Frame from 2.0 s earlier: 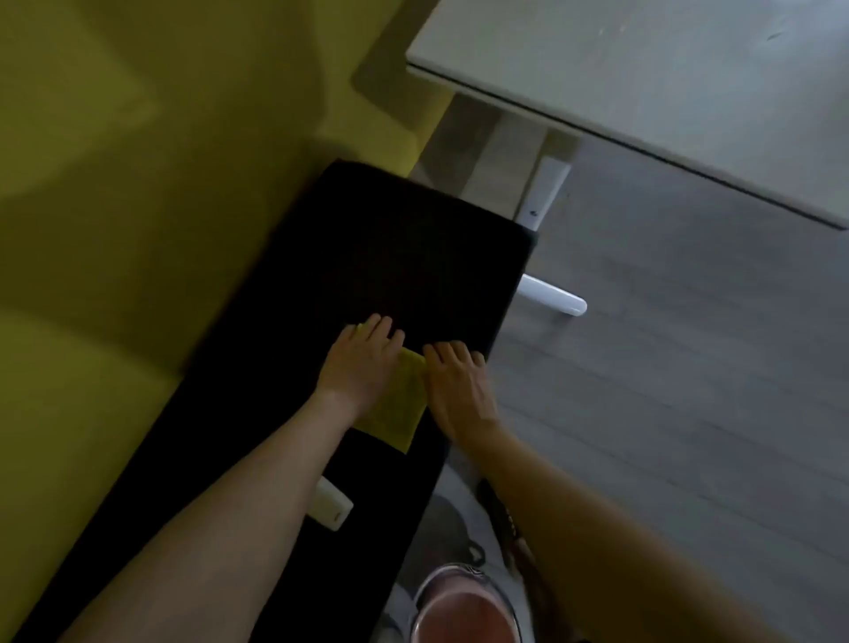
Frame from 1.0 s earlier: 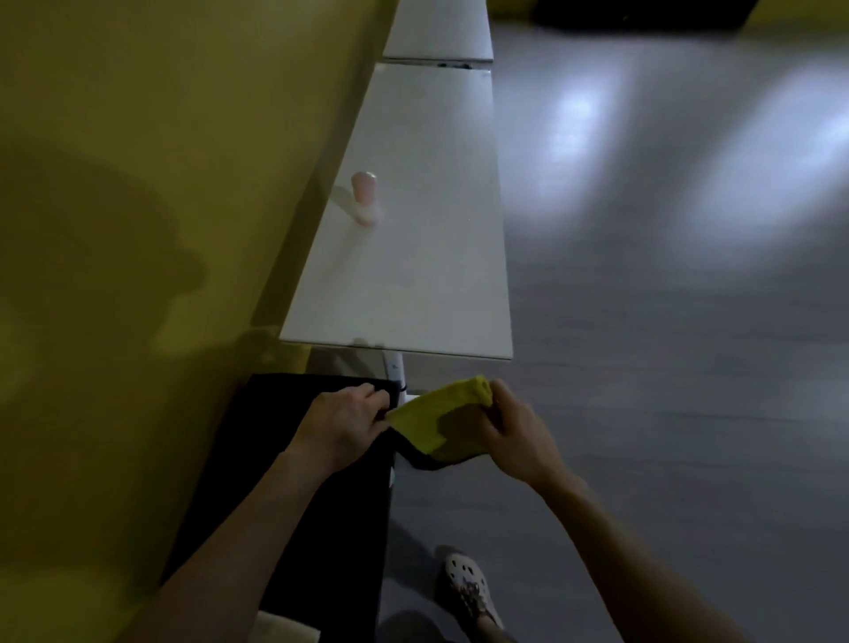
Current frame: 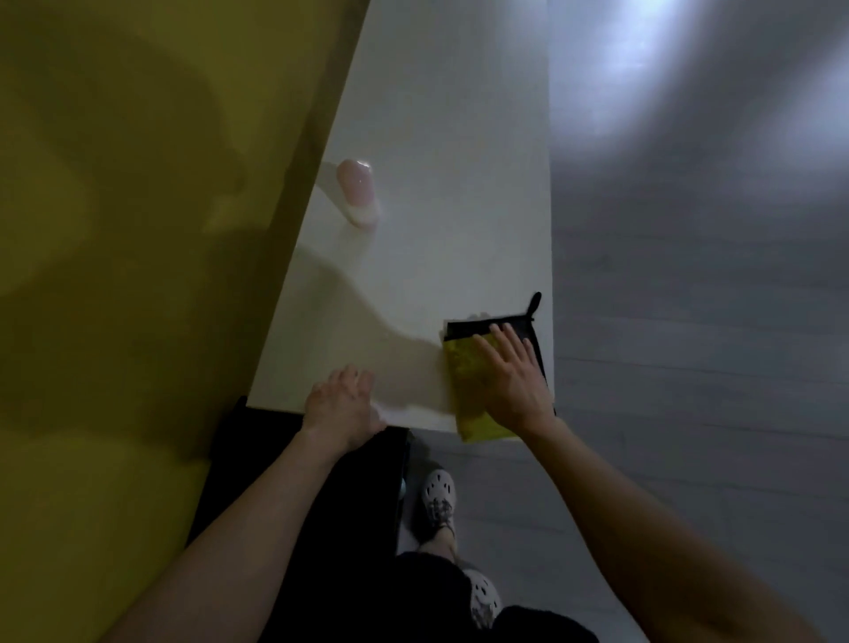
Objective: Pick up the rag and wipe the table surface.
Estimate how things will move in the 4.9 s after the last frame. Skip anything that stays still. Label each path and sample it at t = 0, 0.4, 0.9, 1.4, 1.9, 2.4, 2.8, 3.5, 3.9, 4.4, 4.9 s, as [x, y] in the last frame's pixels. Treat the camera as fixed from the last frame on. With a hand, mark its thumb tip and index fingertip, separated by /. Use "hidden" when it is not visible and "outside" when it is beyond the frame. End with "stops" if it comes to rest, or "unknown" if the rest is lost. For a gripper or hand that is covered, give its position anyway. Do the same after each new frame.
yellow and black rag: [491, 375] [487, 380] [485, 365] [461, 355] [451, 356] [512, 372] [464, 383] [517, 327] [436, 380] [422, 373] [405, 372]
left hand: [388, 417]/[370, 371] [382, 413]/[326, 339] [383, 415]/[328, 338] [342, 407]/[307, 334] [343, 401]/[305, 333] [344, 408]/[307, 335] [340, 408]/[304, 337] [345, 419]/[363, 320] [346, 416]/[362, 317] [342, 389]/[357, 317] [345, 409]/[302, 346]
right hand: [472, 377]/[479, 337] [444, 382]/[464, 333] [436, 363]/[469, 318] [416, 347]/[455, 308] [418, 344]/[444, 312] [485, 358]/[516, 329] [437, 388]/[443, 341] [483, 317]/[510, 284] [413, 398]/[405, 351] [400, 398]/[376, 361] [378, 401]/[361, 359]

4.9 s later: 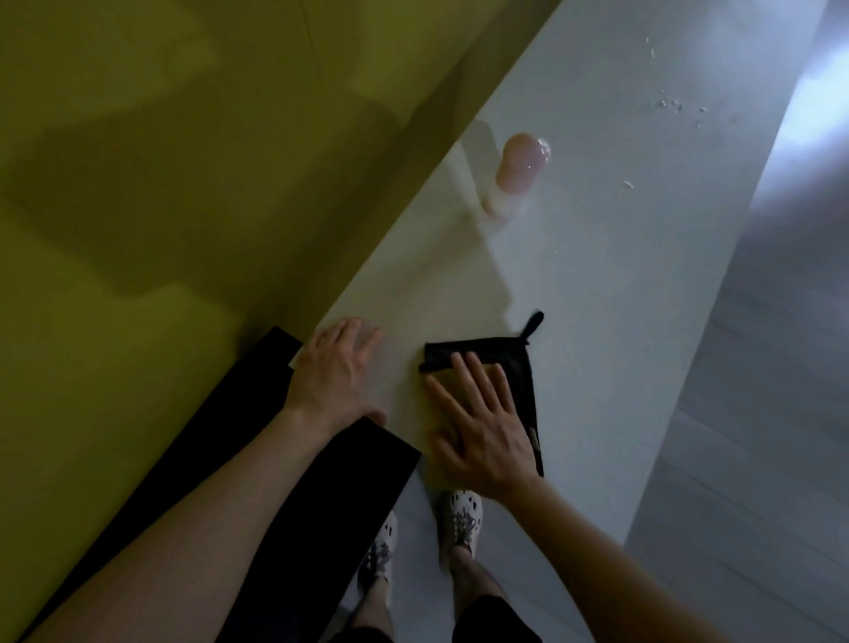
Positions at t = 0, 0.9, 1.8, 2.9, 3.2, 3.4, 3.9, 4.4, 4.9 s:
yellow and black rag: [480, 408] [381, 351] [348, 369] [472, 439] [620, 367] [506, 401] [517, 383] [602, 339] [596, 341]
left hand: [398, 418]/[379, 323] [296, 430]/[318, 368] [242, 419]/[264, 375] [392, 390]/[395, 347] [438, 399]/[445, 316] [438, 401]/[444, 315] [434, 400]/[443, 311] [456, 340]/[437, 300] [534, 191]/[535, 138]
right hand: [435, 425]/[437, 369] [339, 342]/[356, 296] [312, 376]/[319, 332] [434, 442]/[446, 394] [577, 342]/[618, 317] [464, 421]/[470, 362] [477, 413]/[474, 352] [545, 341]/[581, 298] [545, 360]/[561, 306]

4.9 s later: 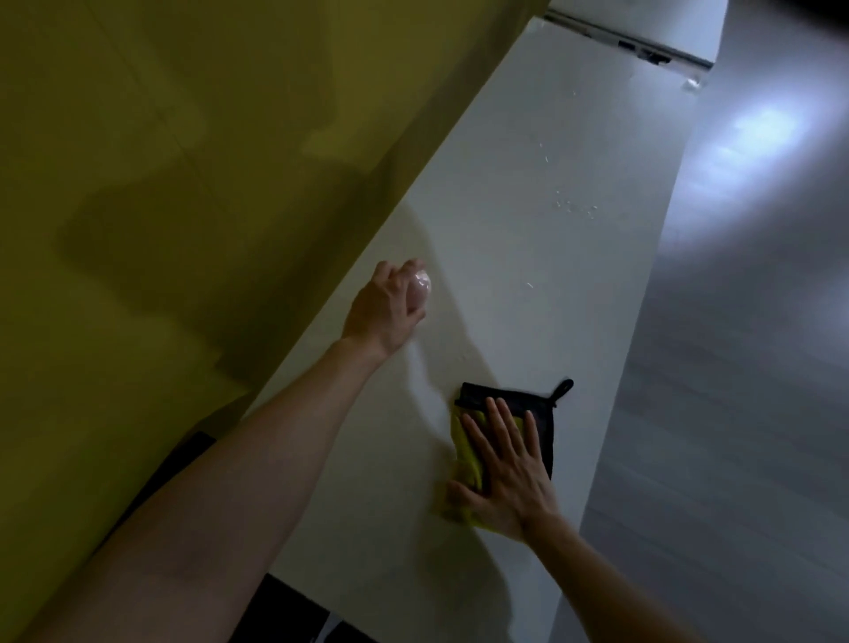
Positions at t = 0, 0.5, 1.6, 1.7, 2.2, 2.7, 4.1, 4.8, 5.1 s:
yellow and black rag: [501, 453] [489, 451] [485, 402] [472, 345] [459, 378] [467, 410] [404, 286] [420, 285] [444, 228]
pink and white bottle: [414, 292] [317, 452] [301, 502] stops
left hand: [425, 310]/[421, 261] [344, 462]/[304, 422] [478, 487]/[407, 496] [513, 487]/[409, 496] [522, 493]/[411, 493] [523, 494]/[409, 495] [526, 420]/[416, 426] [531, 426]/[420, 426] [535, 406]/[439, 368]
right hand: [452, 478]/[468, 415] [452, 515]/[438, 440] [483, 456]/[431, 426] [459, 389]/[415, 346] [464, 421]/[414, 409] [481, 455]/[428, 448] [395, 319]/[364, 294] [420, 318]/[382, 299] [439, 253]/[406, 236]

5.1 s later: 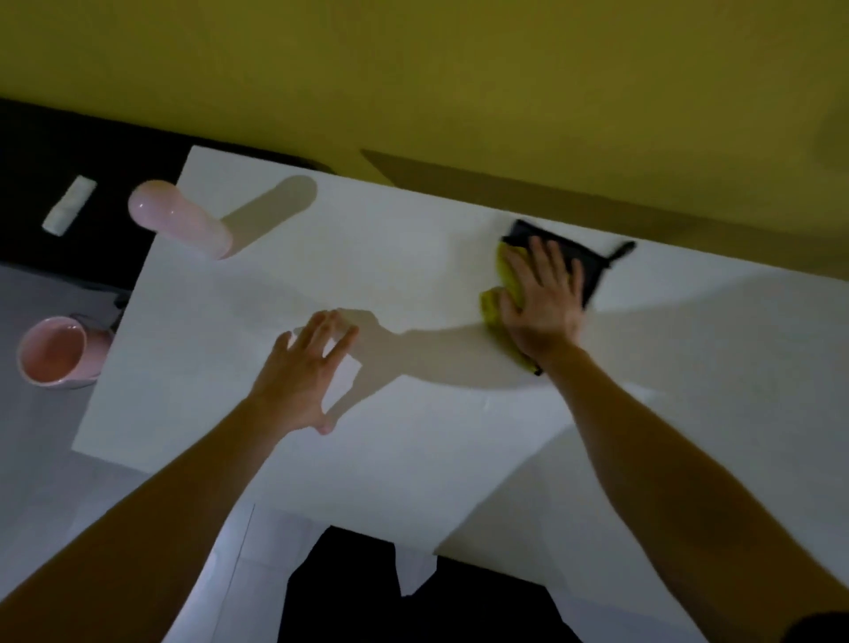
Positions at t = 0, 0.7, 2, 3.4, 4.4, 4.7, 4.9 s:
yellow and black rag: [543, 292] [547, 382] [469, 521] [381, 470] [557, 509] [593, 528] [615, 511]
left hand: [337, 438]/[352, 322] [348, 413]/[390, 306] [308, 410]/[379, 337] [382, 399]/[437, 357] [437, 415]/[533, 355] stops
right hand: [502, 293]/[514, 251] [512, 350]/[566, 332] [449, 463]/[512, 476] [334, 444]/[385, 418] [528, 460]/[588, 464] [570, 483]/[625, 478] [599, 453]/[658, 472]

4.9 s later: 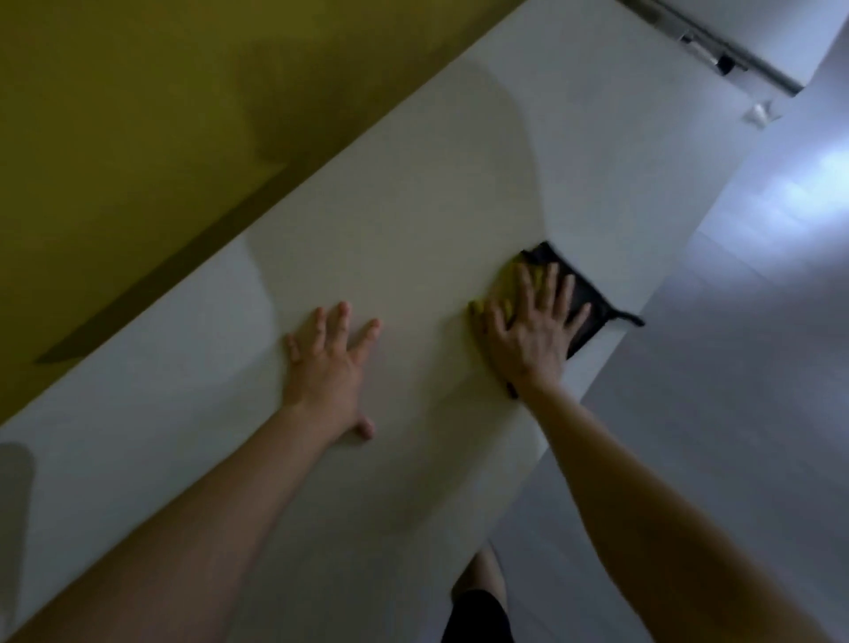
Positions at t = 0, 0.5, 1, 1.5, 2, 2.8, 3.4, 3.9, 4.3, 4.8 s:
yellow and black rag: [539, 316] [528, 260] [521, 243] [478, 307] [474, 302] [475, 294] [520, 304] [495, 271] [469, 302] [489, 300]
left hand: [381, 425]/[375, 306] [384, 427]/[370, 304] [381, 428]/[368, 304] [455, 346]/[426, 343] [444, 348]/[421, 326] [400, 327]/[392, 306] [426, 277]/[426, 239] [411, 263]/[404, 222] stops
right hand: [489, 299]/[523, 265] [477, 264]/[497, 220] [470, 253]/[488, 208] [518, 291]/[508, 287] [497, 386]/[484, 356] [455, 332]/[442, 282] [486, 314]/[506, 275] [474, 272]/[476, 232] [450, 314]/[446, 266] [469, 305]/[460, 257]

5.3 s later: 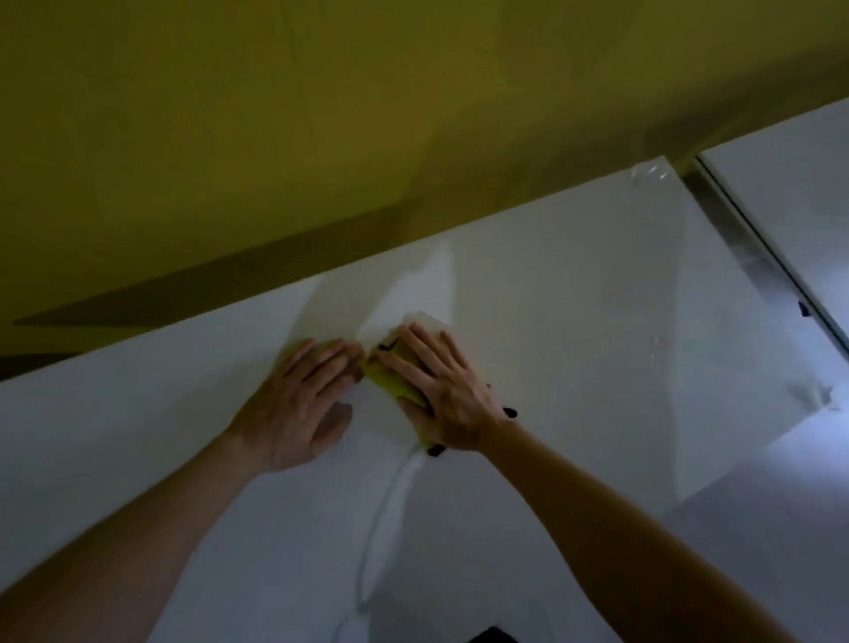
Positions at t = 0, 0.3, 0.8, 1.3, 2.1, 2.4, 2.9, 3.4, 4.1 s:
yellow and black rag: [424, 384] [492, 301] [525, 273] [536, 245] [593, 236] [675, 193] [672, 189] [660, 212] [599, 321]
left hand: [352, 408]/[360, 356] [377, 445]/[325, 342] [383, 444]/[329, 339] [375, 450]/[323, 344] [564, 324]/[546, 228] [548, 299]/[563, 202] [547, 301]/[562, 203] [549, 300]/[562, 205] [520, 374]/[531, 264]
right hand: [402, 396]/[386, 348] [464, 290]/[491, 249] [498, 266]/[521, 232] [512, 244]/[520, 206] [557, 242]/[545, 202] [662, 178]/[678, 147] [650, 178]/[663, 145] [632, 205]/[639, 165] [577, 325]/[561, 290]

